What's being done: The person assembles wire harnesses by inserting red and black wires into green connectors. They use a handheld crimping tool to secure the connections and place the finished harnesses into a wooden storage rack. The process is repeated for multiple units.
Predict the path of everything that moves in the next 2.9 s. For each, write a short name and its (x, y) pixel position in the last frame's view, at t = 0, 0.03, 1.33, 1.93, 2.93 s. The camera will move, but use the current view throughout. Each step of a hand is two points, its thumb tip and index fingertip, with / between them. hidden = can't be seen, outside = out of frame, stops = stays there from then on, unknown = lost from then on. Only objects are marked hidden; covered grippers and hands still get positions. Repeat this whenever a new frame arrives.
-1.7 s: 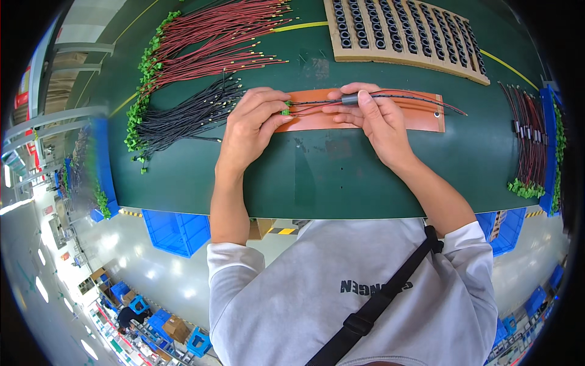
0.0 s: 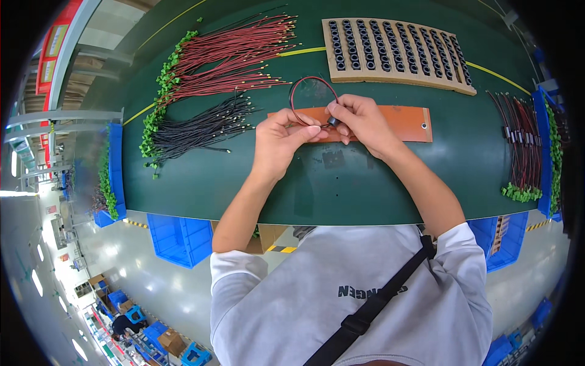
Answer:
red and black wire pair with green connector: (309, 79) (310, 79) (308, 87) (306, 88) (311, 92)
left hand: (313, 128)/(310, 124) (314, 127)/(312, 124) (317, 130)/(312, 127) (311, 131)/(307, 128) (323, 135)/(322, 129)

